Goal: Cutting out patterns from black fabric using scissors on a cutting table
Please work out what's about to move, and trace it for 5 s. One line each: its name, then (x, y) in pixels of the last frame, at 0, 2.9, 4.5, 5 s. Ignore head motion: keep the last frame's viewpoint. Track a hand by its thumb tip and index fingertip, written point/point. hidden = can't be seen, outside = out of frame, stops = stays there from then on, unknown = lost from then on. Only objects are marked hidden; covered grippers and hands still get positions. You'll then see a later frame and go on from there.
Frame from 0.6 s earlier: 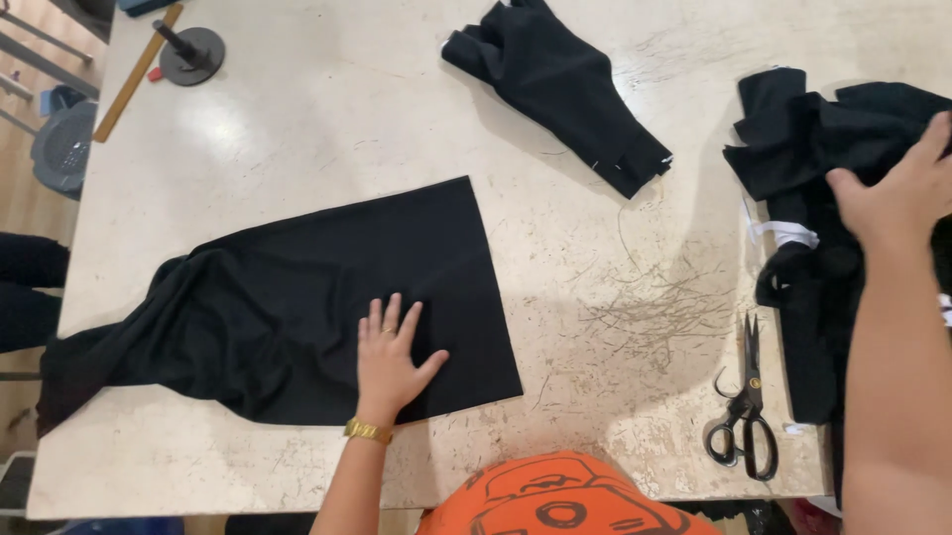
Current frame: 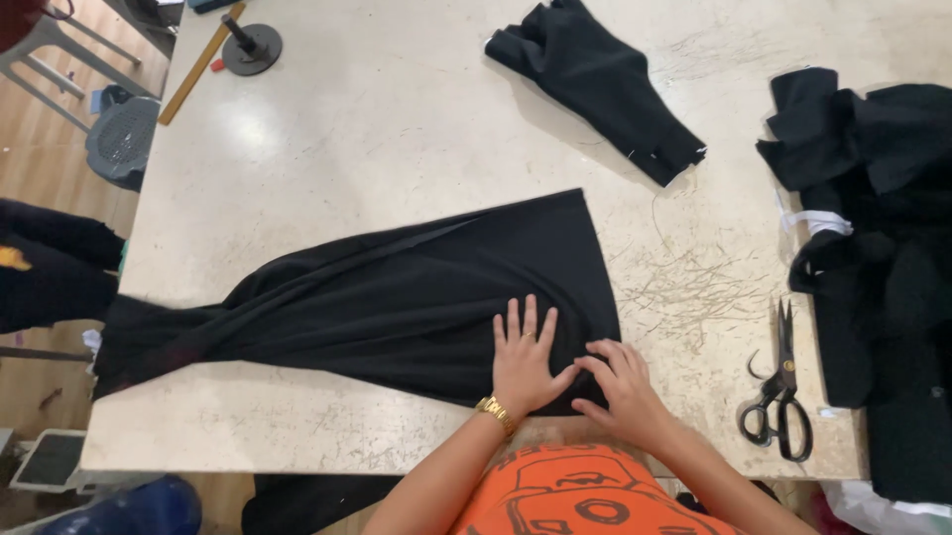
long black fabric sheet: (409, 309) (418, 240) (446, 338) (451, 362)
left hand: (576, 371)/(553, 312) (277, 242)/(259, 159) (438, 346)/(449, 305) (311, 341)/(313, 339)
right hand: (575, 397)/(581, 361) outside/(940, 322) unknown

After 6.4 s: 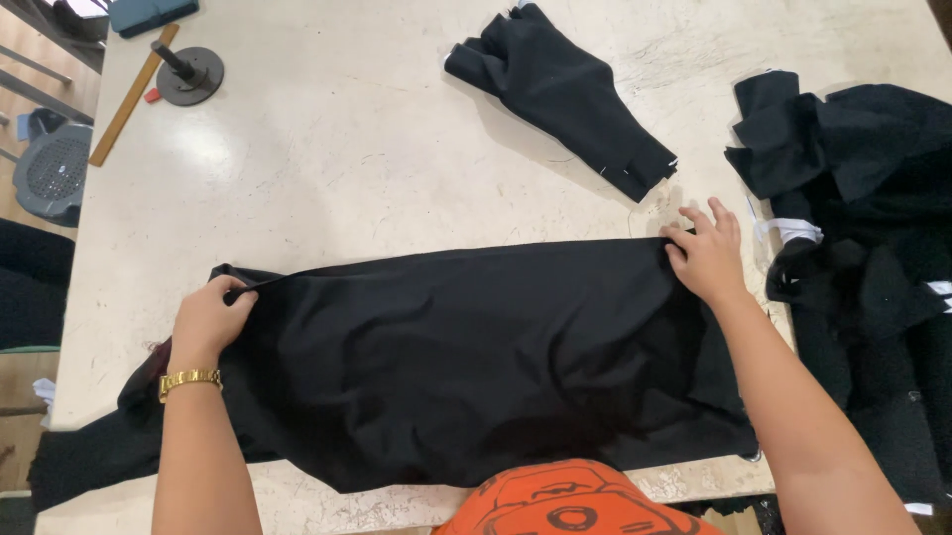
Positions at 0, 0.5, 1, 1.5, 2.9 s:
left hand: (256, 294)/(248, 287) (207, 297)/(225, 281) (212, 306)/(226, 291) (214, 295)/(226, 288) (190, 334)/(212, 321)
right hand: (670, 244)/(666, 231) (692, 250)/(689, 245) (711, 278)/(698, 272) (685, 250)/(679, 243) (699, 272)/(683, 267)

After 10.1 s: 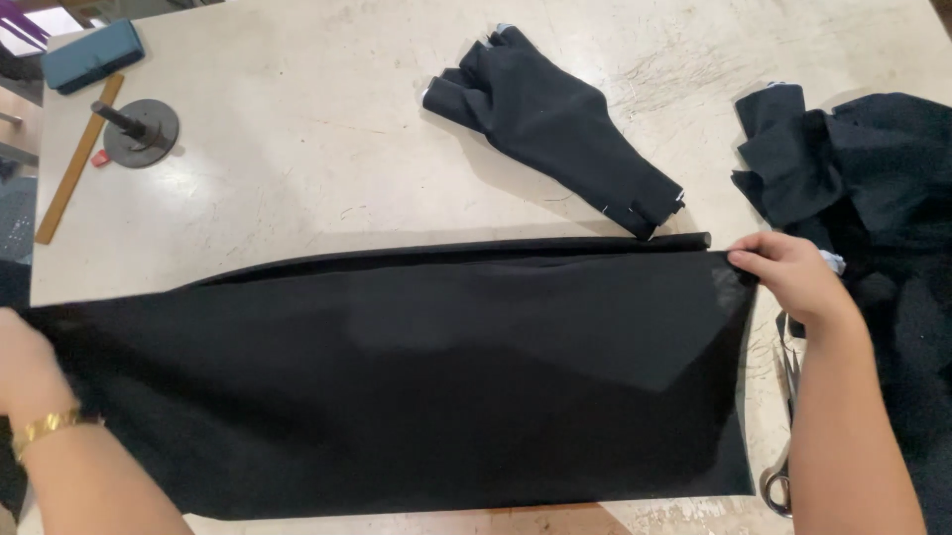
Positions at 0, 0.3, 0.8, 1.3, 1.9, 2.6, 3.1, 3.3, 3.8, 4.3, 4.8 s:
long black fabric sheet: (402, 379) (410, 377) (395, 369) (414, 376) (441, 369) (432, 373) (432, 376) (431, 370) (423, 363) (423, 344) (423, 344)
stack of cut black pattern pieces: (553, 126) (553, 126) (555, 70) (593, 60) stops
right hand: (732, 257)/(729, 258) (651, 207)/(669, 176) (602, 136)/(593, 107) (659, 189)/(658, 177) (696, 272)/(699, 261) (716, 269)/(711, 260) (734, 283)/(744, 278) (739, 264)/(755, 247) (703, 239)/(715, 214) (688, 211)/(703, 193) (649, 419)/(689, 356)

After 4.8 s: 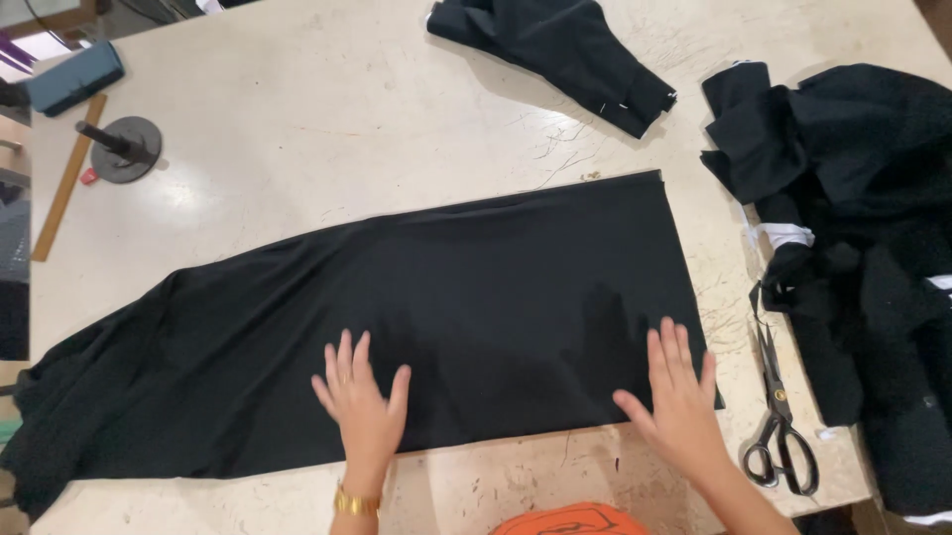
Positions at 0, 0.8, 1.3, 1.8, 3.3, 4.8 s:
long black fabric sheet: (402, 334) (390, 347) (376, 350) (390, 363) (429, 422) (401, 365)
left hand: (405, 370)/(367, 337) (470, 483)/(436, 437) (357, 456)/(357, 434) (205, 512)/(207, 480) (392, 394)/(359, 356) (358, 457)/(307, 452)
right hand: (620, 393)/(655, 330) (694, 438)/(682, 417) (725, 401)/(719, 397) (738, 426)/(735, 419) (637, 354)/(660, 306) (757, 520)/(731, 434)

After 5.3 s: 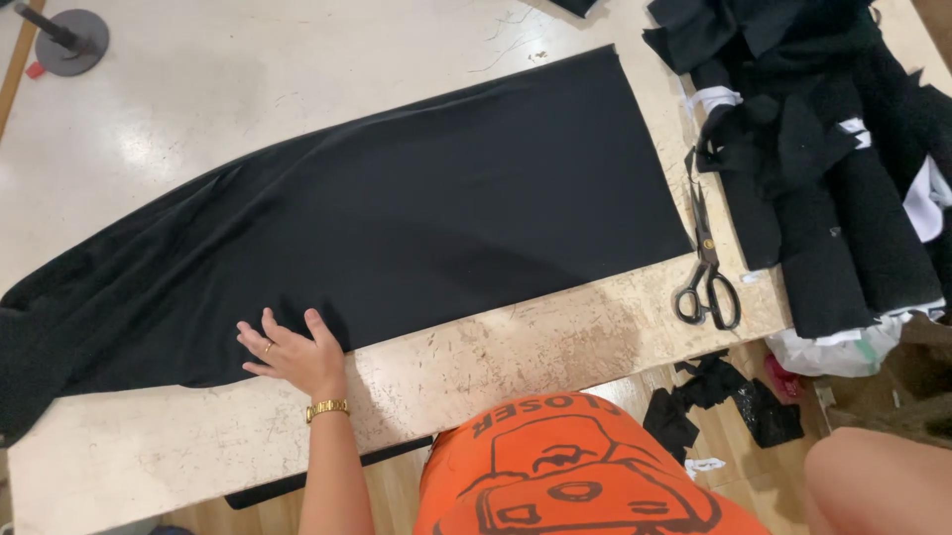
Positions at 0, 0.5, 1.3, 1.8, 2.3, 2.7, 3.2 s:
bunch of black fabric scraps: (762, 45) (762, 45) (776, 20) outside outside outside outside

